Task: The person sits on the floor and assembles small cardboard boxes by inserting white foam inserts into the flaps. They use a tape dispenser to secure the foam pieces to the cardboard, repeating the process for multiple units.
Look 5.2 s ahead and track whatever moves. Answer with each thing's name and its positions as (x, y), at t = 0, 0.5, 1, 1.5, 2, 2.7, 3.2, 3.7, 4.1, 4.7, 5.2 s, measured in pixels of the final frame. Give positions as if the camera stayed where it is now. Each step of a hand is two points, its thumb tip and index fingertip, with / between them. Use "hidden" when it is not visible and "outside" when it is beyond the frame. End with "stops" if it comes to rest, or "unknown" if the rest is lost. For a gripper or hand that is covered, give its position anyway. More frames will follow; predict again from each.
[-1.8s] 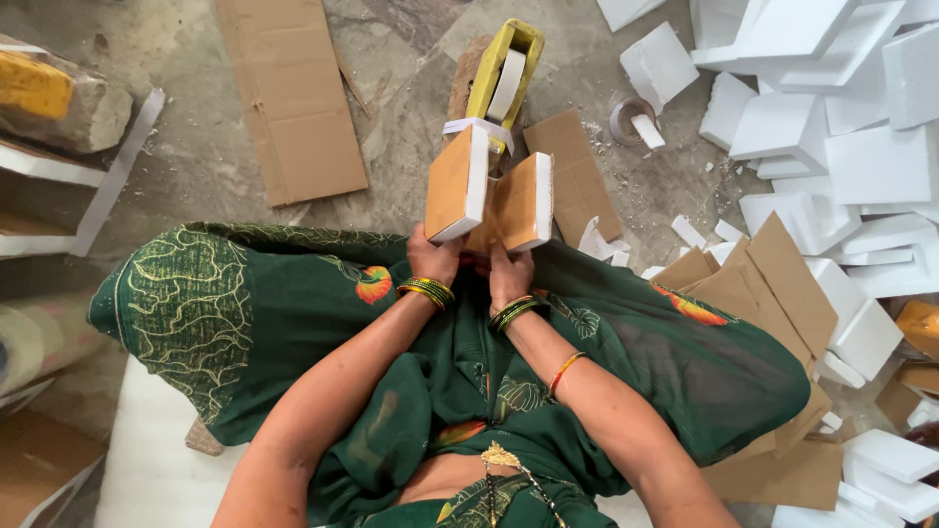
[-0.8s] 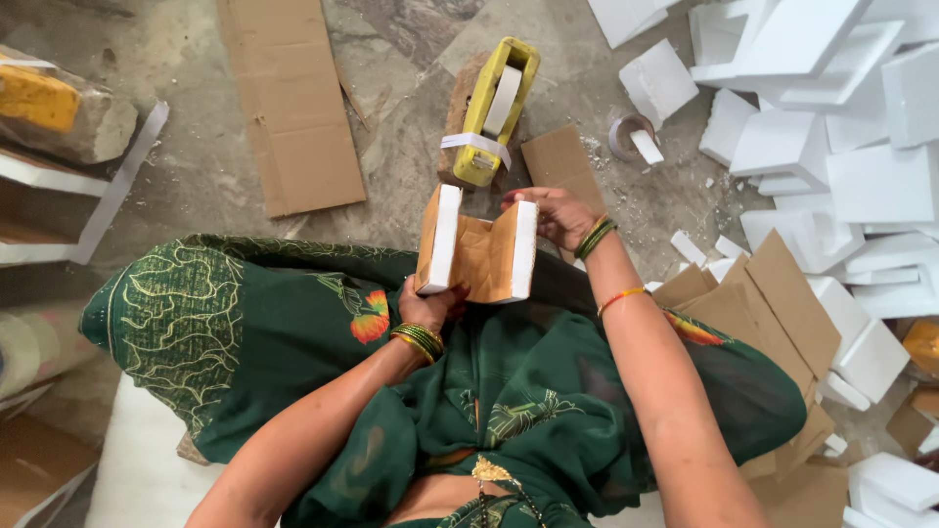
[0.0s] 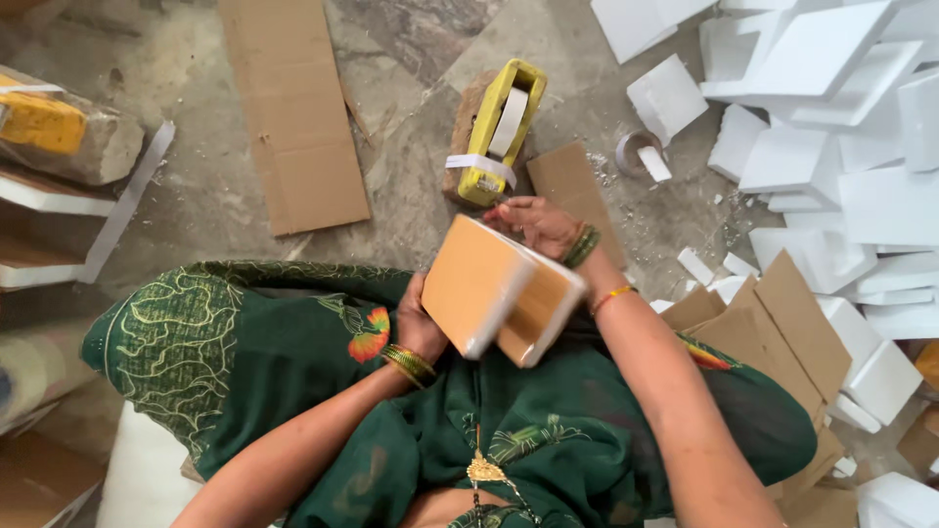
cardboard-covered U-shaped foam piece: (499, 290) (481, 341) (432, 268) (250, 220) (51, 166) (366, 188) (497, 206) (528, 182) (528, 196) (272, 179) hidden
long cardboard strip: (298, 113) (298, 113) (298, 113) (298, 113) (298, 113) (298, 113) (298, 113) (298, 113) (298, 113) (298, 113) (276, 95)
left hand: (464, 298)/(450, 286) (440, 342)/(465, 349) (399, 256)/(393, 229) (64, 115)/(66, 113) outside (289, 221)/(300, 133) (419, 265)/(448, 219) (512, 322)/(502, 261) (547, 324)/(467, 205) (318, 285)/(315, 246) (349, 146)/(270, 141)
right hand: (503, 210)/(496, 214) (526, 331)/(521, 290) (548, 234)/(541, 237) (511, 262)/(505, 262) (515, 267)/(509, 268) (460, 272)/(499, 179) (531, 273)/(535, 219) (579, 259)/(562, 216) (556, 244)/(547, 213) (494, 297)/(514, 235) (464, 296)/(464, 262)

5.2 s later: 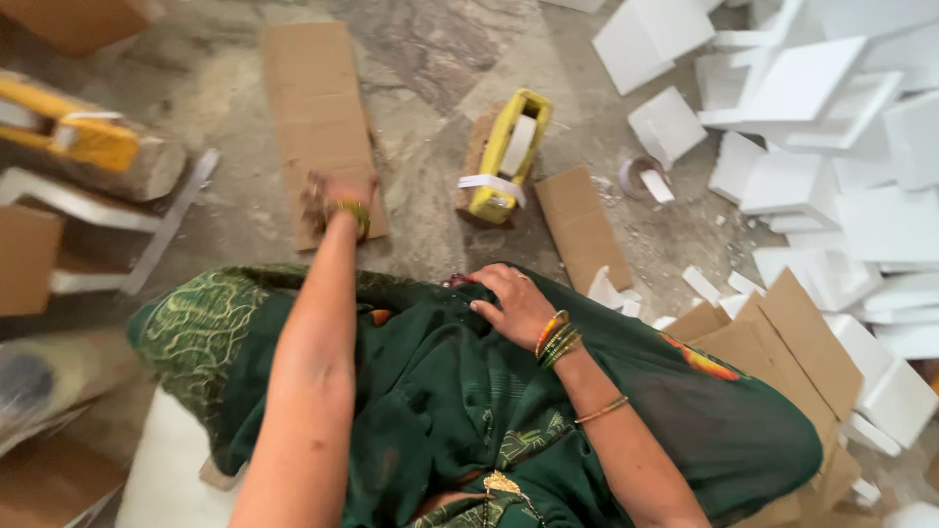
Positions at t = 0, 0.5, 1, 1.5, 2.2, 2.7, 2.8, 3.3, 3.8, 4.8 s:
yellow-green tape dispenser on a brick: (505, 157) (516, 151) (507, 110) stops
white U-shaped foam insert: (650, 40) (650, 40) (650, 40) (650, 40) (490, 229) (467, 235) (472, 240) (464, 212) (456, 186) (455, 246)
short cardboard strip with orange face: (582, 230) (582, 230) (582, 230) (582, 230) (582, 230) (576, 233) (574, 217) (482, 216) (489, 217) (455, 245)
long cardboard strip: (320, 129) (341, 122) (339, 121) (344, 157) stops
left hand: (378, 176)/(309, 172) (382, 199)/(308, 181) (403, 205)/(319, 170) (477, 274)/(447, 243) (440, 202)/(442, 187) (451, 249)/(431, 263) (453, 246)/(429, 250) (452, 212)/(454, 214) (463, 220)/(450, 219) (440, 244)/(419, 241)
right hand: (476, 305)/(476, 274) (480, 225)/(539, 176) (511, 193)/(535, 136) (638, 75)/(647, 65) (523, 299)/(524, 294) (584, 245)/(618, 218) (604, 215)/(614, 203) (527, 216)/(516, 210) (501, 240)/(507, 242) (472, 231)/(481, 238)

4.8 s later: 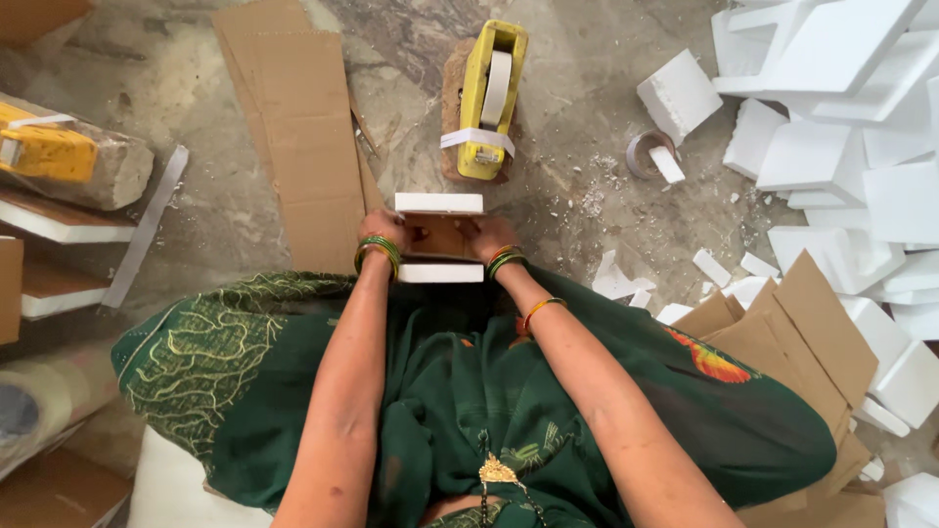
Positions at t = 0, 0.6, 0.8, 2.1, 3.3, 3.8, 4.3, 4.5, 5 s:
white U-shaped foam insert: (439, 238) (435, 238) (435, 238) (439, 227) (401, 229) (388, 204) (380, 183) (381, 168) (369, 165)
short cardboard strip with orange face: (439, 238) (435, 239) (435, 234) (436, 231) (397, 266) (384, 210) (374, 187) (372, 171) (362, 167)
long cardboard strip: (312, 153) (312, 153) (312, 153) (312, 153) (339, 142) (350, 146) (352, 141) (359, 147) (354, 160)
left hand: (423, 236)/(401, 234) (426, 239)/(388, 192) (435, 241)/(392, 195) (397, 213)/(389, 196) (329, 138)/(284, 125) (320, 138)/(295, 127) (301, 129)/(304, 118) (308, 126)/(303, 116) (324, 139)/(344, 109)
right hand: (456, 222)/(467, 227) (463, 235)/(464, 218) (448, 249)/(463, 237) (461, 264)/(449, 257) (436, 273)/(410, 255) (427, 245)/(406, 229) (417, 214)/(392, 201) (412, 203)/(391, 194) (407, 194)/(386, 185)

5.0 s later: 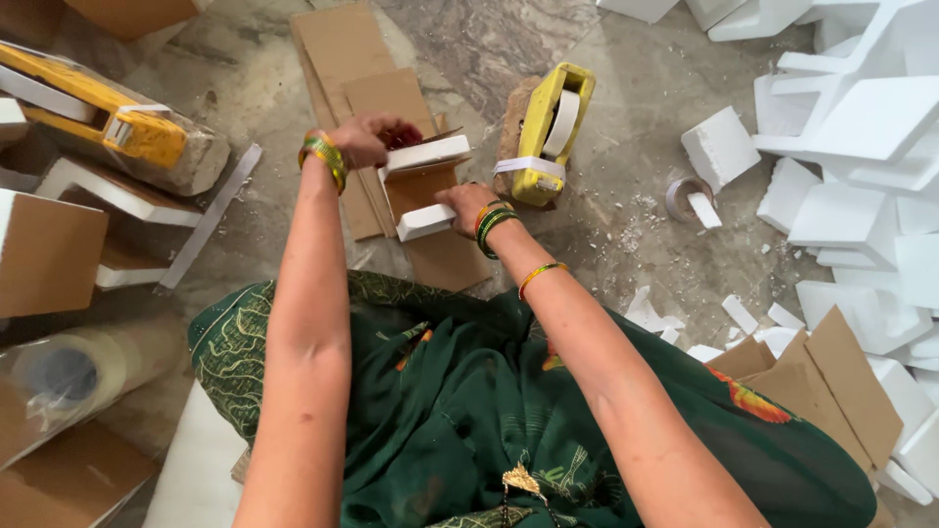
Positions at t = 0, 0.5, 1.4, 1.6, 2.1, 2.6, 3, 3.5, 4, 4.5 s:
white U-shaped foam insert: (424, 188) (432, 174) (435, 198) (477, 248) (507, 243) stops
short cardboard strip with orange face: (420, 189) (429, 175) (439, 200) (479, 250) (510, 242) (506, 246) stops
long cardboard strip: (417, 183) (434, 221) (439, 246) (466, 280) (495, 278) (495, 285) (494, 303) (491, 304) (487, 298) (482, 297)
left hand: (390, 160)/(412, 135) (409, 154)/(421, 132) (422, 179)/(438, 153) (466, 217)/(480, 202) (500, 208)/(508, 205) (505, 229)/(511, 201) (504, 229)/(504, 195) (494, 205)/(500, 205) (502, 225)/(521, 203) (502, 222)/(516, 203)
right hand: (458, 219)/(440, 209) (482, 258)/(496, 239) (475, 232)/(469, 214) (510, 291)/(510, 270) (515, 293)/(545, 228) (507, 290)/(542, 208) (536, 231)/(542, 205) (531, 234)/(545, 215) (541, 218)/(547, 211) (524, 246)/(525, 238)

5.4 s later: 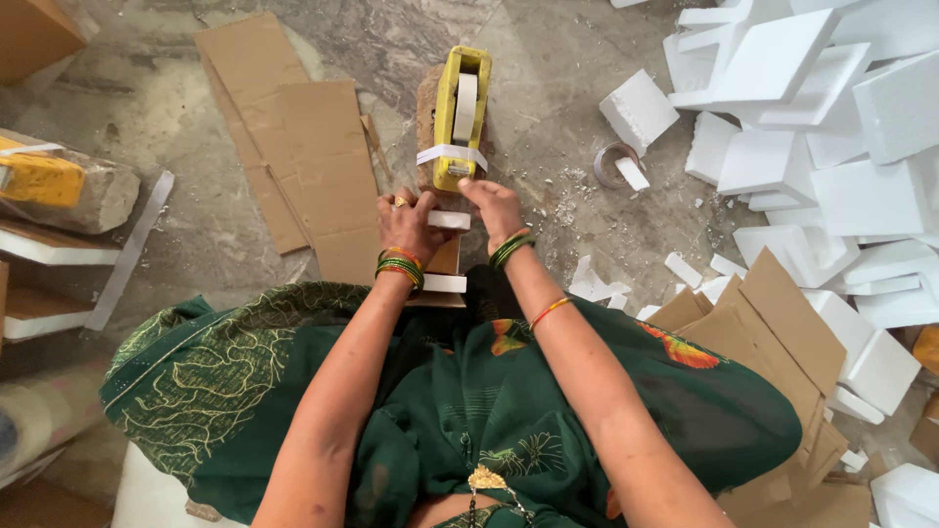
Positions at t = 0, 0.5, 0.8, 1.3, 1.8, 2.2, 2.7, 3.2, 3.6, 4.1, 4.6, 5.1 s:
white U-shaped foam insert: (440, 252) (446, 252) (448, 246) (451, 239) (453, 245) (457, 243) (457, 254) (463, 252) (464, 256) (465, 255) (463, 265) (471, 252)
short cardboard strip with orange face: (443, 255) (449, 254) (451, 248) (450, 240) (451, 247) (442, 249) (438, 255) (457, 253) (460, 257) (462, 255) (461, 264) (472, 246)
long cardboard strip: (437, 299) (443, 299) (443, 294) (450, 290) (449, 293) (451, 292) (443, 302) (459, 296) (462, 298) (463, 294) (459, 292) (463, 273)
left hand: (457, 234)/(435, 207) (441, 232)/(434, 202) (441, 228)/(432, 196) (428, 219)/(428, 190) (421, 221)/(434, 200) (426, 219)/(432, 197) (439, 227)/(432, 201) (441, 230)/(435, 203) (445, 233)/(438, 206) (450, 233)/(443, 208) (448, 241)/(446, 214) (429, 226)/(437, 255)
right hand: (467, 182)/(465, 189) (454, 207)/(454, 210) (473, 234)/(465, 194) (475, 224)/(470, 196) (457, 149)/(460, 149) (445, 232)/(446, 231) (440, 253)/(453, 248) (454, 201)/(453, 198) (450, 188)/(458, 198) (447, 206)/(461, 207) (453, 202)/(464, 216) (487, 229)/(503, 204)

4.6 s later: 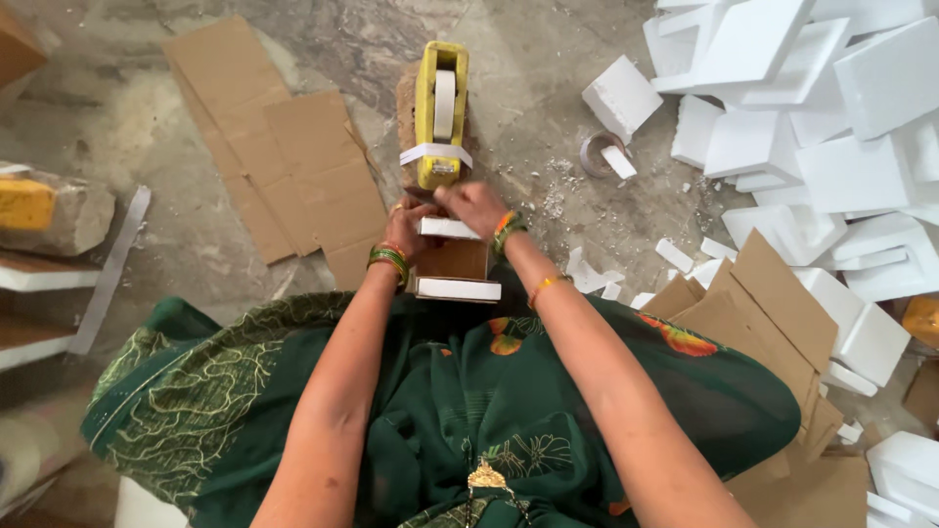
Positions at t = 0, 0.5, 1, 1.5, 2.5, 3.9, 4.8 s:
white U-shaped foam insert: (455, 260) (463, 248) (445, 295) (448, 257) (436, 247) (438, 249) (448, 263)
short cardboard strip with orange face: (453, 260) (463, 241) (463, 301) (448, 261) (437, 241) (449, 244) (456, 262)
long cardboard strip: (453, 287) (456, 269) (445, 315) (447, 288) (435, 290) (436, 295) (442, 310)
left hand: (439, 237)/(435, 210) (419, 223)/(428, 251) (442, 288)/(445, 218) (438, 236)/(446, 207) (432, 221)/(438, 203) (453, 240)/(433, 211) (463, 258)/(443, 218)
right hand: (442, 197)/(453, 211) (477, 223)/(492, 197) (482, 266)/(516, 196) (459, 237)/(468, 208) (453, 210)/(453, 204) (461, 251)/(463, 245) (458, 232)/(452, 236)

